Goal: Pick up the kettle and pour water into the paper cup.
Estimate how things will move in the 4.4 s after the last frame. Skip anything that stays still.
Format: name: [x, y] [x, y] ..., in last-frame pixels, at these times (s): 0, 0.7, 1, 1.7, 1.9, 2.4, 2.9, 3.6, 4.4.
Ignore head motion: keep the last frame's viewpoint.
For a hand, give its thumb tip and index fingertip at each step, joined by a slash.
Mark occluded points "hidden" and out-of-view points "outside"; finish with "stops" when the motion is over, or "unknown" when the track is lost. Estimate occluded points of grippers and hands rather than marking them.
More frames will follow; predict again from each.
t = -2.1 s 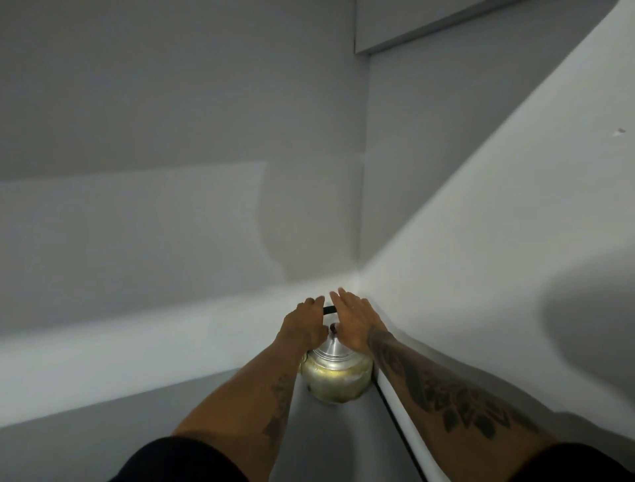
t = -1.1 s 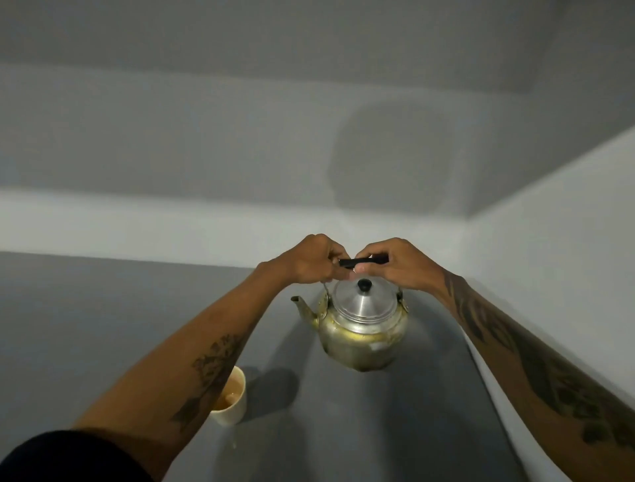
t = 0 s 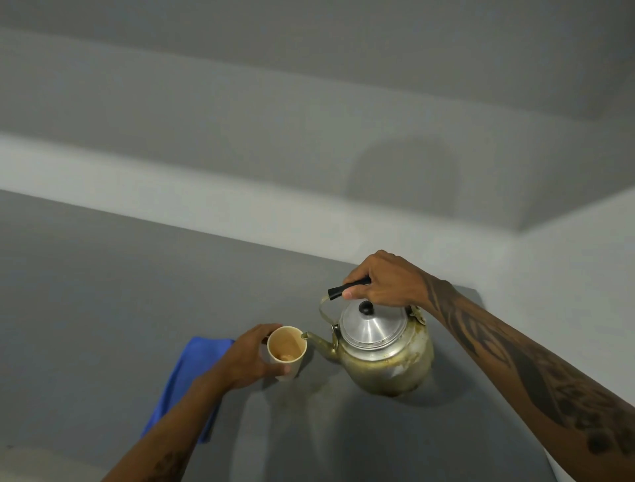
metal kettle with black handle: [382, 350] [389, 348] [392, 346] [394, 344] [394, 344] [397, 346] [399, 348] [383, 358] [408, 336]
left hand: [291, 372]/[284, 330] [290, 372]/[287, 331] [291, 372]/[287, 331] [290, 372]/[287, 330] [290, 372]/[287, 331] [290, 372]/[288, 332] [289, 373]/[288, 332] [292, 374]/[285, 330] [412, 285]/[412, 283]
right hand: [343, 290]/[341, 289] [337, 291]/[337, 289] [338, 288]/[337, 286] [337, 289]/[338, 286] [336, 289]/[339, 288] [338, 292]/[342, 290] [339, 294]/[342, 290] [363, 299]/[384, 301] [421, 287]/[430, 287]

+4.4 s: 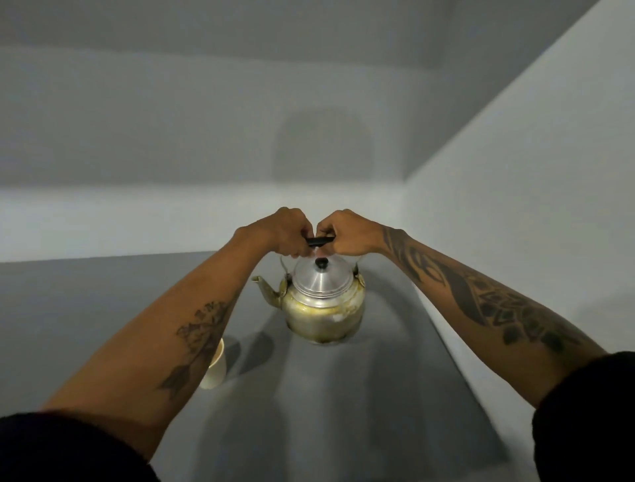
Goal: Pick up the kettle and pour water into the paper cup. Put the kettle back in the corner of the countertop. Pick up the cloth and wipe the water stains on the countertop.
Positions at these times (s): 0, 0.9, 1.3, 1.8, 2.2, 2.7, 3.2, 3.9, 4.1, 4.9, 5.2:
metal kettle with black handle: [322, 302] [374, 266] [374, 254] [375, 252] stops
folded blue cloth: [106, 421] [106, 421] [106, 421] [106, 421] [106, 421] [106, 421] [136, 417] [124, 417] [115, 407] [327, 385] [321, 390]
left hand: [310, 254]/[309, 252] [379, 226]/[376, 220] [378, 217]/[375, 210] [379, 216]/[373, 206] [361, 214]/[353, 192] [211, 274]/[199, 249] [101, 442]/[72, 431] [113, 449]/[55, 423] [105, 446]/[90, 437] [319, 446]/[316, 438] [307, 461]/[305, 466]
right hand: [318, 253]/[326, 251] [386, 223]/[383, 223] [384, 214]/[381, 213] [384, 215]/[381, 208] [368, 213]/[364, 192] [216, 274]/[211, 250] [92, 403]/[98, 383] [78, 401]/[83, 390] [64, 401]/[64, 389] [316, 355]/[311, 349] [314, 345]/[308, 339]

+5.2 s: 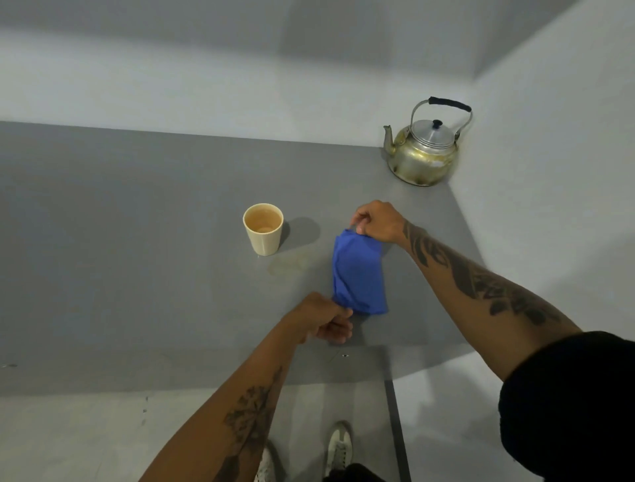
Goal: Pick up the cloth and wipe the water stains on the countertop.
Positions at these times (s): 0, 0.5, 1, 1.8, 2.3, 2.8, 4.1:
folded blue cloth: [359, 273] [350, 275] [303, 276] [236, 300] [224, 287] [281, 294] [313, 281]
left hand: [353, 315]/[350, 319] [232, 276]/[236, 270] [206, 284]/[201, 266] [197, 283]/[195, 267] stops
right hand: [362, 231]/[355, 227] [348, 269]/[358, 261] [299, 272]/[306, 252] [235, 302]/[229, 274] [224, 285]/[223, 259] [274, 291]/[282, 265] [309, 279]/[309, 255]

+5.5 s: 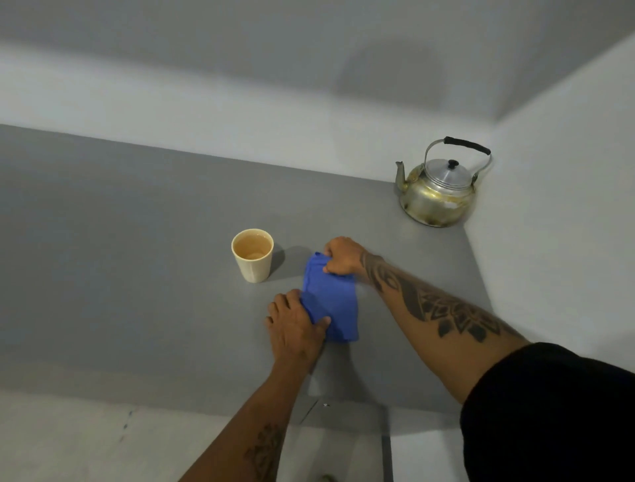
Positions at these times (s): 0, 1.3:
folded blue cloth: [331, 298] [145, 291]
left hand: [329, 314]/[297, 293] [124, 320]/[126, 329]
right hand: [331, 269]/[335, 266] [153, 251]/[150, 240]

